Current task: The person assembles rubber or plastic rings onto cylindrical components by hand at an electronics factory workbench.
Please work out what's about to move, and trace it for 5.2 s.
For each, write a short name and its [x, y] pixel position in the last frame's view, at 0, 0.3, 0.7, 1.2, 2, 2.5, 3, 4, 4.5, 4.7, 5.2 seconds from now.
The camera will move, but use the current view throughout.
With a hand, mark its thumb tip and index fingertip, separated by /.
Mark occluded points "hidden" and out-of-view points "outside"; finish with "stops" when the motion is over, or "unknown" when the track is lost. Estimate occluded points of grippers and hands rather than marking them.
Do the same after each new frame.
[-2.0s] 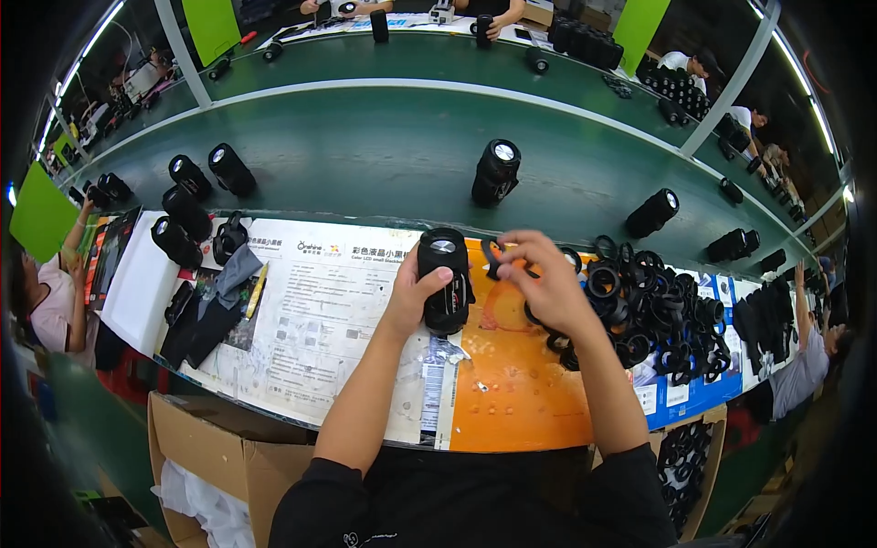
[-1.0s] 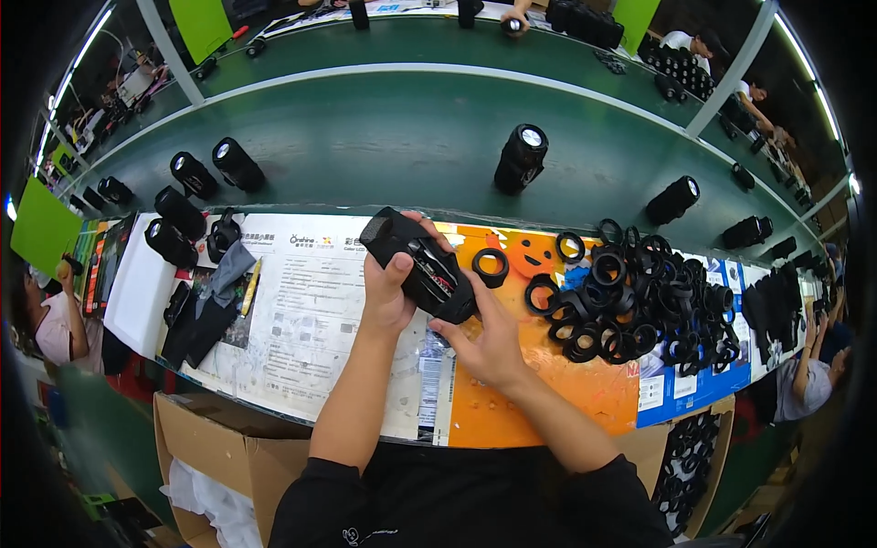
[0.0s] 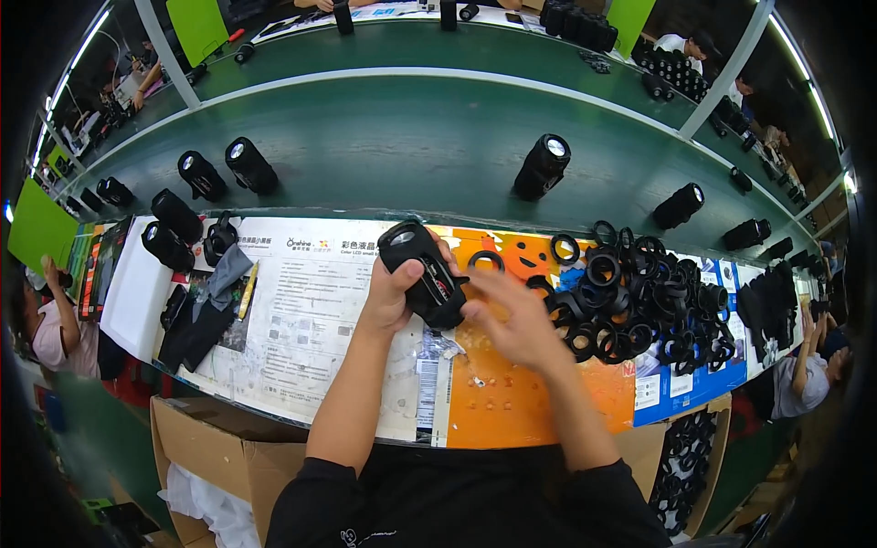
black cylindrical speaker: [422, 274] [432, 277] [440, 285] [430, 289] [428, 283] [439, 282] [446, 297] [503, 155] [575, 173] stops
black cylindrical speaker: [251, 166] [251, 166] [251, 166] [251, 166] [251, 166] [251, 166] [251, 166] [332, 154] [429, 229] [409, 272] [392, 277]
black rubber ring: [485, 267] [490, 271] [461, 236] [451, 247] [453, 250] hidden hidden hidden hidden hidden hidden
left hand: [420, 263]/[434, 237] [448, 273]/[446, 240] [457, 282]/[456, 241] [466, 284]/[465, 242] [474, 294]/[468, 232] [468, 290]/[459, 252] [469, 297]/[463, 258] [356, 160]/[323, 137] [429, 234]/[409, 205] [429, 250]/[430, 217] [387, 261]/[394, 215]
right hand: [465, 313]/[470, 280] [501, 286]/[501, 271] [482, 236]/[477, 230] [471, 264]/[458, 249] [499, 271]/[440, 258] [425, 246]/[401, 229] [377, 243]/[387, 265] [497, 142]/[515, 122] [442, 287]/[477, 224] [443, 315]/[451, 264] [427, 325]/[448, 261]

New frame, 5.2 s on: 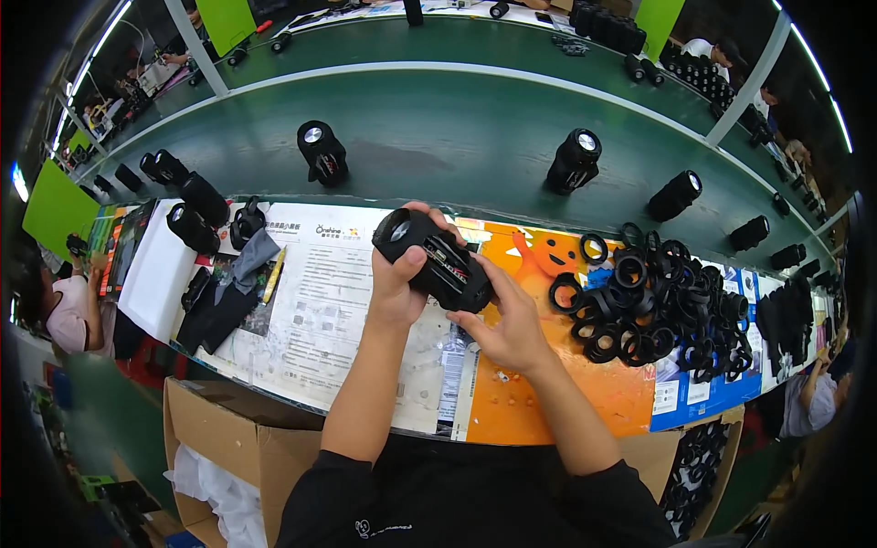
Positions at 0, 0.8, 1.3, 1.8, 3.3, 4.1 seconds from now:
black cylindrical speaker: [432, 260] [444, 260] [459, 267] [461, 275] stops
black rubber ring: [566, 293] [566, 293] [563, 294] [518, 281] [486, 246] [487, 246]
left hand: [419, 249]/[426, 205] [438, 260]/[444, 223] [467, 266]/[461, 231] [473, 266]/[472, 226] [502, 287]/[491, 231] [497, 290]/[491, 233]
right hand: [453, 316]/[477, 253] [450, 326]/[475, 264] [572, 280]/[570, 255] [526, 303]/[523, 286] [513, 271]/[469, 244] [513, 273]/[466, 251]

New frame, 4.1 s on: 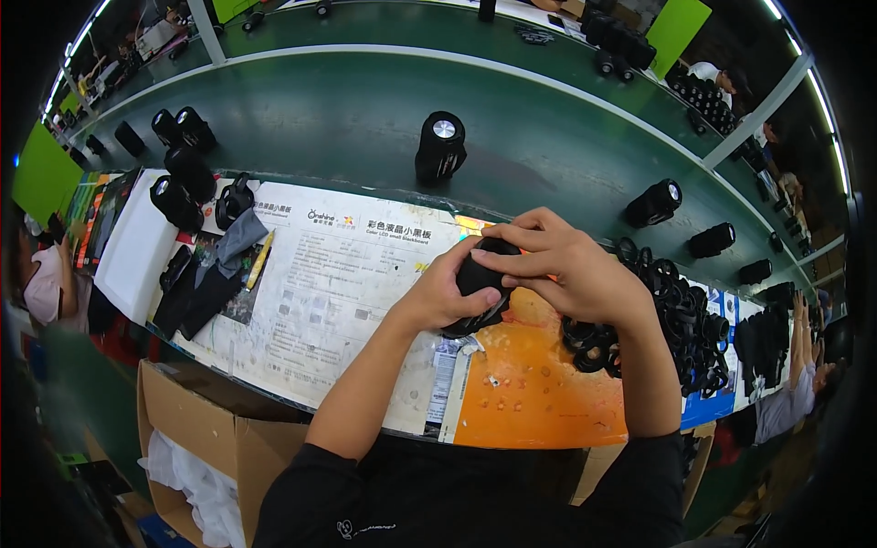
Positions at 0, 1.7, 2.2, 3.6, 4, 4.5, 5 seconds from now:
black cylindrical speaker: [480, 286] [396, 140] [472, 148] stops
black cylindrical speaker: [440, 148] [501, 163] [511, 257] [459, 268] stops
black rubber ring: [595, 259] [595, 259] [595, 259] [595, 259] [595, 259] [595, 259] [552, 263]
left hand: [499, 295]/[495, 235] [403, 148]/[400, 106] [500, 242]/[511, 211] [472, 276]/[478, 231] [477, 282]/[481, 237] [467, 264]/[471, 235] [480, 264]/[480, 232]
right hand: [519, 281]/[477, 256] [485, 167]/[523, 127] [514, 246]/[542, 201] [448, 331]/[480, 274] [451, 329]/[474, 285] [449, 328]/[466, 284] [580, 260]/[585, 252]

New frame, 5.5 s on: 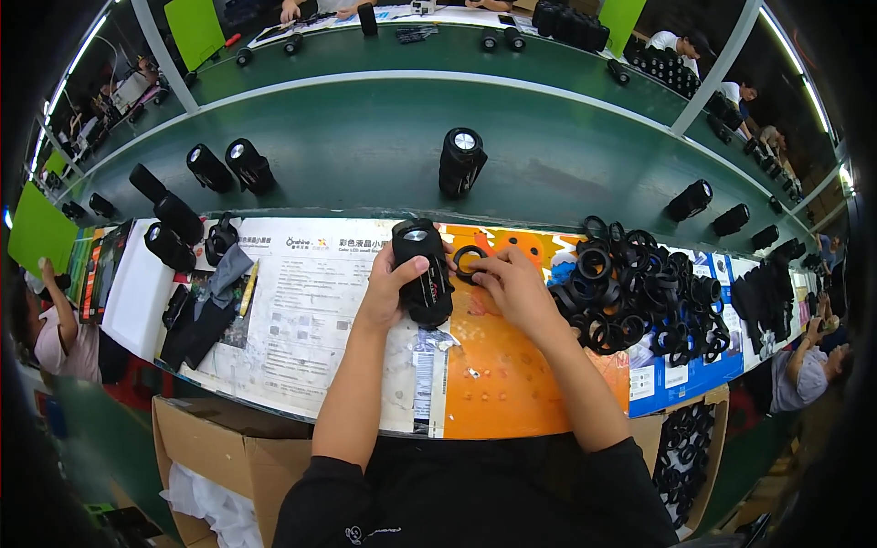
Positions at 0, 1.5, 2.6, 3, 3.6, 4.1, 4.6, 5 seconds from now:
black cylindrical speaker: [422, 271] [409, 281] [444, 268] [465, 194] [529, 121] [537, 139] stops
black cylindrical speaker: [249, 166] [249, 166] [249, 166] [249, 166] [249, 166] [249, 166] [397, 184] [470, 234]
black rubber ring: [470, 264] [441, 243] hidden hidden hidden hidden hidden hidden
left hand: [425, 258]/[435, 227] [465, 275]/[455, 235] [456, 310]/[431, 250] [427, 238]/[412, 196] [451, 160]/[456, 123] [337, 146]/[355, 113] [360, 220]/[357, 158] [417, 241]/[412, 199]
right hand: [481, 279]/[477, 265] [472, 261]/[434, 251] [427, 164]/[405, 183] [498, 233]/[471, 248] [453, 276]/[452, 288] [451, 279]/[450, 287] [444, 288]/[461, 236] [448, 295]/[470, 241]

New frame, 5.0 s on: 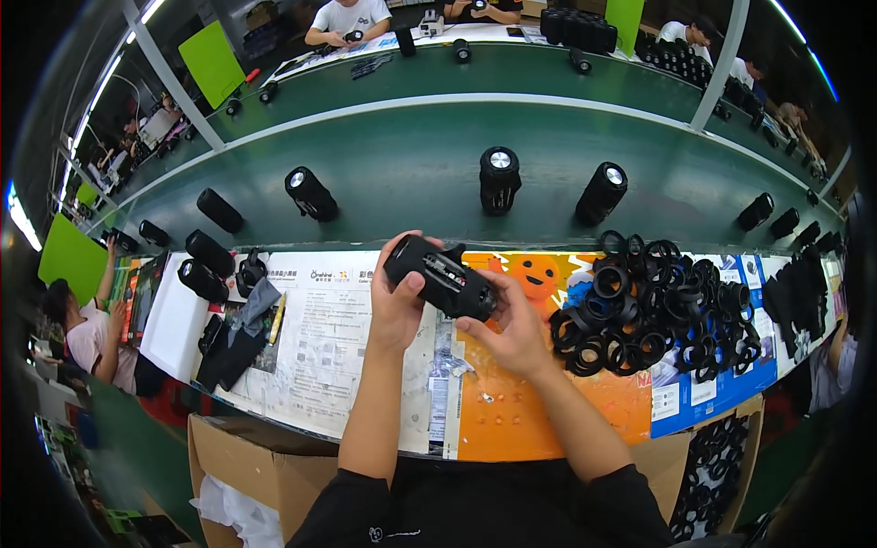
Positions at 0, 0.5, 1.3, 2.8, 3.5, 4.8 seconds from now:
black cylindrical speaker: [440, 278] [388, 290] [396, 299] [416, 304] [419, 308] [421, 314]
black rubber ring: hidden hidden hidden [491, 312] [497, 291] [450, 274]
left hand: [419, 276]/[418, 233] [389, 282]/[390, 235] [410, 312]/[413, 262] [433, 278]/[443, 255] [447, 289]/[450, 264] [471, 309]/[463, 257]
right hand: [458, 324]/[480, 268] [434, 341]/[456, 283] [438, 358]/[452, 294] [502, 313]/[503, 295] [501, 296]/[503, 291] [474, 294]/[433, 278]

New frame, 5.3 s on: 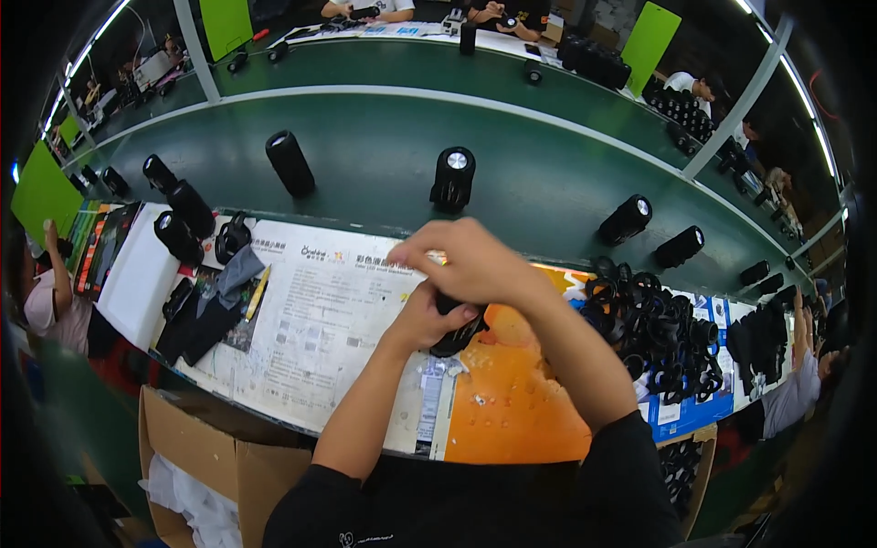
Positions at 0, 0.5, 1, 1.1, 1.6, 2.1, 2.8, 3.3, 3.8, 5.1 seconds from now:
black cylindrical speaker: [456, 326] [463, 304] [525, 237] [559, 218] [579, 207] [601, 216] stops
black cylindrical speaker: [452, 179] [452, 179] [452, 179] [452, 179] [530, 177] [488, 288] [422, 298] [464, 301] [503, 315] [467, 313]
black rubber ring: hidden hidden hidden hidden hidden hidden hidden hidden [563, 336] [502, 260]
left hand: [476, 309]/[472, 279] [454, 277]/[475, 269] [433, 198]/[451, 189] [461, 193]/[443, 167] [503, 191]/[477, 158] [437, 270]/[446, 230] [423, 297]/[434, 252] [433, 297]/[436, 260] [454, 305]/[452, 267] [472, 307]/[464, 271]
right hand: [403, 258]/[398, 257] [468, 204]/[447, 207] [548, 241]/[557, 226] [559, 210]/[585, 193] [573, 198]/[600, 174] [454, 332]/[471, 283] [431, 350]/[453, 298] [429, 352]/[445, 300] [556, 328]/[564, 305] [521, 262]/[512, 261]

